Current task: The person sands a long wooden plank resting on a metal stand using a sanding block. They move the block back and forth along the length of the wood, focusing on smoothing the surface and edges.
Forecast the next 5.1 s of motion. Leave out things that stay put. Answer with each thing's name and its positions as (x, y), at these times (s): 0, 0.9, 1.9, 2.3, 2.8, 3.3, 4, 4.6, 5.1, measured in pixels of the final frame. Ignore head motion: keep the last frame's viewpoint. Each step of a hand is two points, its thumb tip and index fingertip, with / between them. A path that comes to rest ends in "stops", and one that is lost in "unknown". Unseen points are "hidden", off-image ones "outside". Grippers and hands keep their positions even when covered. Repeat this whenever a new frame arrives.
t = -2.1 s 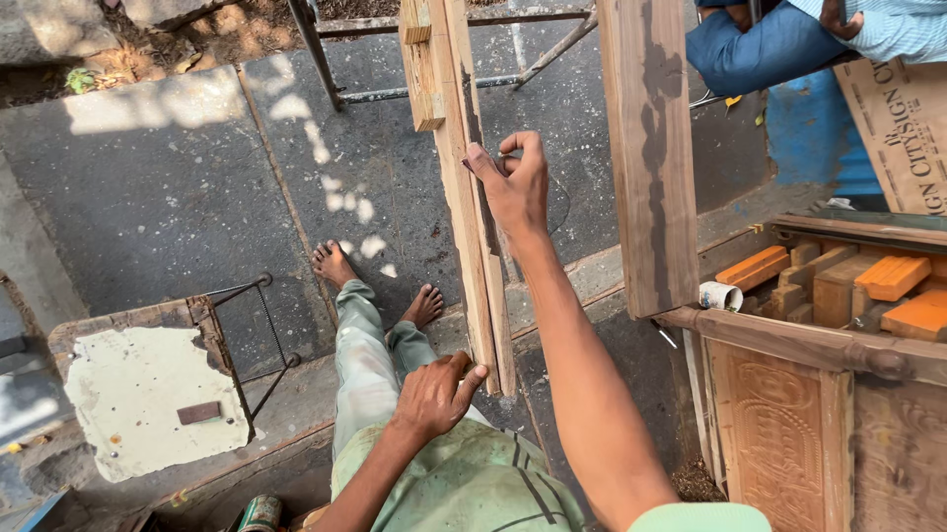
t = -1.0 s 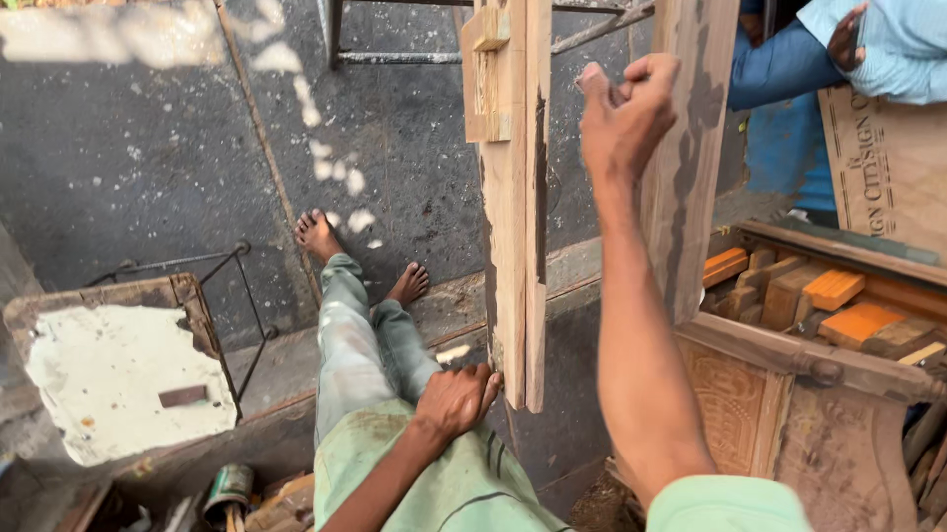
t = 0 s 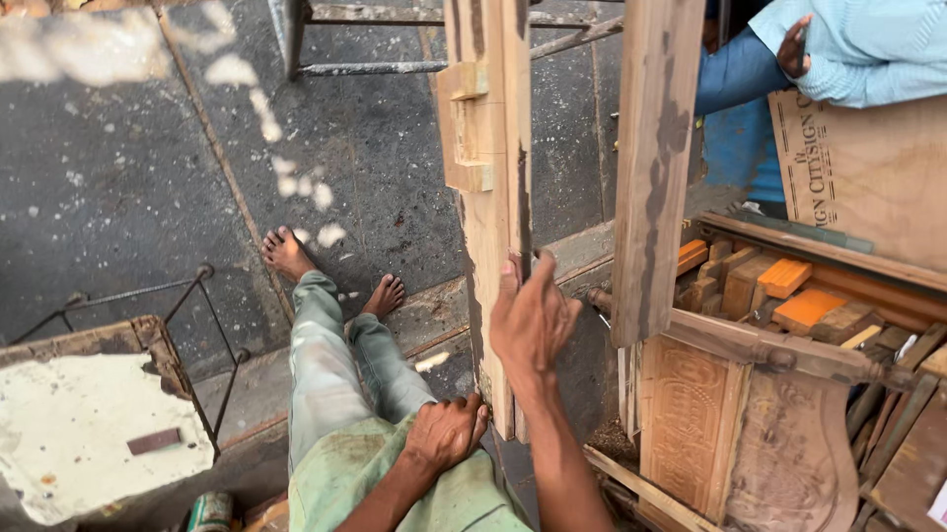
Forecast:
long wooden plank with notched blocks: (496, 185) (502, 178) (507, 170) (508, 149) (507, 147) (502, 153) (504, 142) (507, 138) (502, 143)
small dark sanding block: (518, 269) (601, 133) (548, 277) (545, 133) (549, 154) (543, 172) (553, 295) (567, 264) (555, 222)
left hand: (485, 410)/(473, 407) (489, 411)/(478, 408) (514, 394)/(490, 390) (513, 399)/(489, 391) (518, 401)/(490, 395) (516, 400)/(487, 388) (516, 397)/(488, 381) (508, 396)/(485, 375) (496, 403)/(471, 384)
right hand: (509, 253)/(540, 234) (616, 113)/(608, 115) (539, 273)/(551, 280) (528, 122)/(550, 136) (532, 145)/(552, 163) (527, 159)/(555, 173) (556, 294)/(557, 293) (570, 283)/(560, 275) (551, 226)/(547, 229)

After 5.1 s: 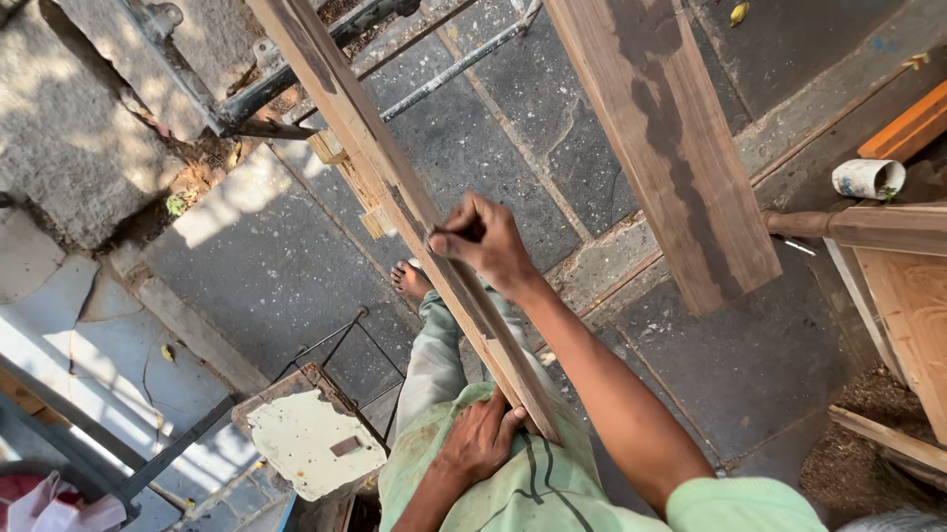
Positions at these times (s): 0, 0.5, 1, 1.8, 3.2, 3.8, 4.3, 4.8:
long wooden plank with notched blocks: (388, 177) (371, 157) (349, 150) (349, 150) outside outside outside outside
small dark sanding block: (456, 235) (413, 196) (424, 228) (301, 18) (319, 75) outside (305, 28) outside
left hand: (516, 413)/(502, 393) (518, 412)/(503, 382) (482, 429)/(471, 398) (184, 291)/(193, 282) outside outside outside outside
right hand: (438, 247)/(462, 241) (392, 213)/(426, 206) (406, 237)/(438, 239) (270, 29)/outside (295, 72)/(333, 70) outside (298, 35)/(336, 40) outside/(318, 10)

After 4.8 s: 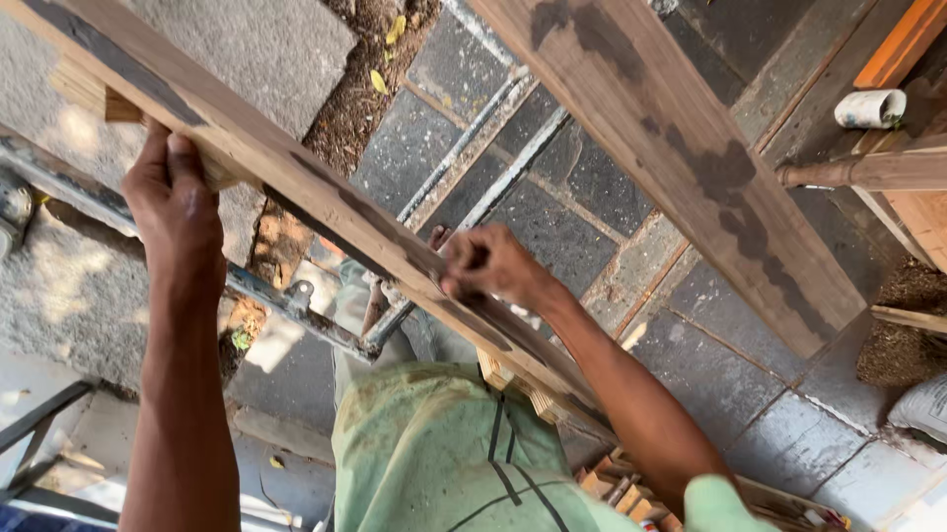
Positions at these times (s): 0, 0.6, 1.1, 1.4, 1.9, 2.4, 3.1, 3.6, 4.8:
long wooden plank with notched blocks: (296, 180) (271, 162) (323, 190) (360, 198) (315, 161) (271, 117) (242, 80) (249, 75) outside
small dark sanding block: (459, 269) (408, 236) (427, 250) (495, 328) (458, 282) (101, 28) (79, 78) (111, 51) hidden
left hand: (178, 132)/(173, 94) (183, 141)/(174, 108) (167, 128)/(182, 112) (189, 123)/(213, 134) (165, 129)/(147, 95) (187, 142)/(152, 103) (141, 139)/(115, 96) (169, 147)/(121, 95) outside
right hand: (446, 287)/(476, 279) (386, 249)/(418, 237) (403, 258)/(427, 254) (477, 328)/(499, 330) (432, 290)/(463, 284) (52, 35)/outside outside/(76, 53) (27, 13)/outside (163, 17)/(185, 14)

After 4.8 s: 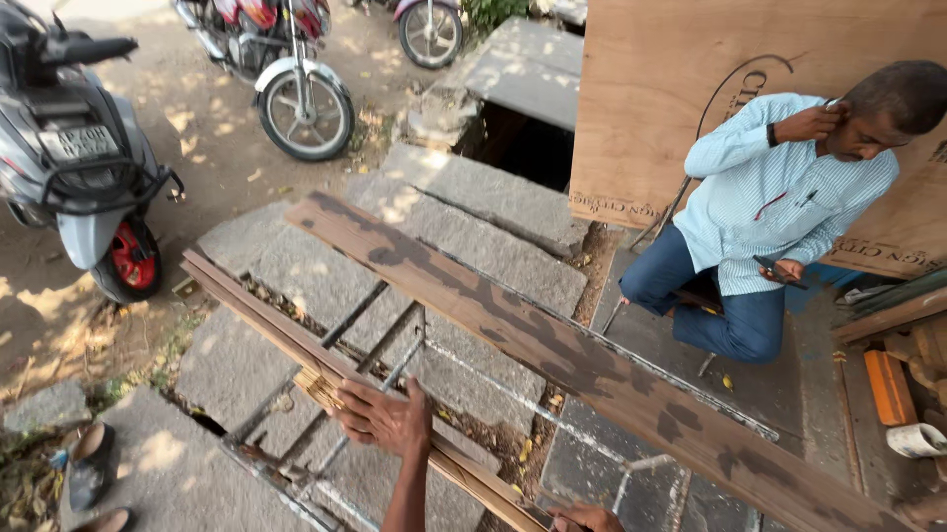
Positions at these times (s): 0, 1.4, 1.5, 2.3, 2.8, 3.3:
long wooden plank with notched blocks: (441, 455) outside outside outside outside outside
small dark sanding block: hidden (713, 531) outside outside outside outside
left hand: (412, 378)/(339, 385) (390, 397)/(343, 388) (391, 399)/(343, 389) (383, 401)/(355, 406) (382, 400)/(348, 408) (392, 397)/(345, 400)
right hand: (553, 509)/(546, 502) (705, 531)/(702, 527) outside outside/(600, 515) outside outside

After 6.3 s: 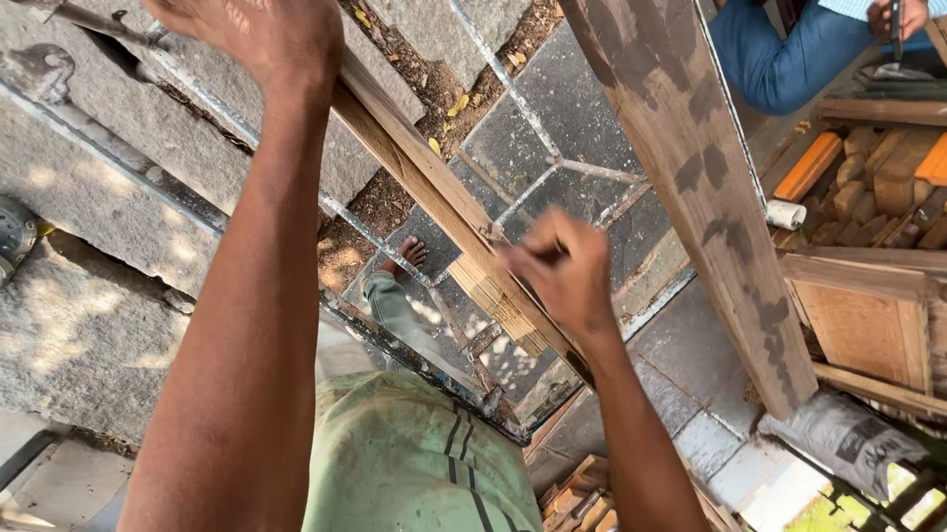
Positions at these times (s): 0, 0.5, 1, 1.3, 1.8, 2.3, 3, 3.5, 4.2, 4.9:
long wooden plank with notched blocks: hidden hidden (474, 251) (484, 251) (394, 171) (437, 201) (485, 171) (430, 99) (393, 58) (407, 62)
small dark sanding block: (528, 254) (478, 221) (531, 253) (647, 386) (544, 359) (520, 420) (569, 402) (508, 104) (468, 2) (469, 29)
right hand: (498, 245)/(532, 256) (447, 226)/(496, 225) (518, 244)/(559, 252) (638, 378)/(651, 379) (563, 353)/(560, 335) (536, 412)/(554, 401) (595, 388)/(582, 382) (488, 111)/(516, 109) outside (434, 24)/(491, 38)

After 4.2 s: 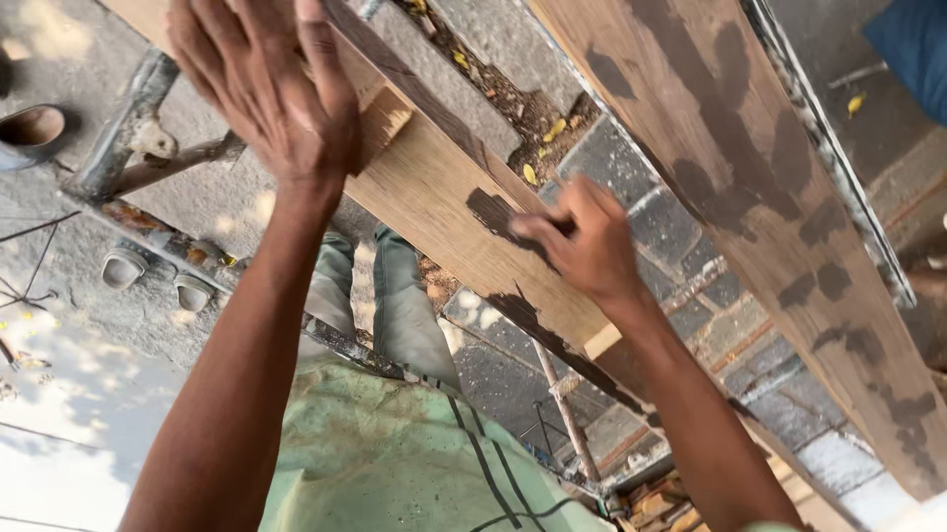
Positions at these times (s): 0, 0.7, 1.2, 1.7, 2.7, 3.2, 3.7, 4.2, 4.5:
long wooden plank with notched blocks: (481, 251) (493, 259) (487, 267) (541, 296) (473, 245) (495, 267) (533, 278) (465, 246) (471, 243)
small dark sanding block: (545, 226) (545, 255) (531, 258) (560, 341) (536, 300) (567, 332) (484, 241) (444, 346) (452, 341)
left hand: (303, 20)/outside (304, 36)/outside (316, 33)/outside (333, 24)/outside (396, 158)/(442, 87) (405, 156)/(451, 90) (410, 157)/(442, 104) (388, 161)/(416, 102) (391, 148)/(422, 91)
right hand: (509, 224)/(556, 219) (514, 254)/(565, 262) (497, 251)/(539, 266) (559, 322)/(564, 350) (526, 290)/(552, 286) (535, 312)/(596, 317) (464, 247)/(493, 223) (437, 352)/(441, 352) (451, 354)/(473, 353)

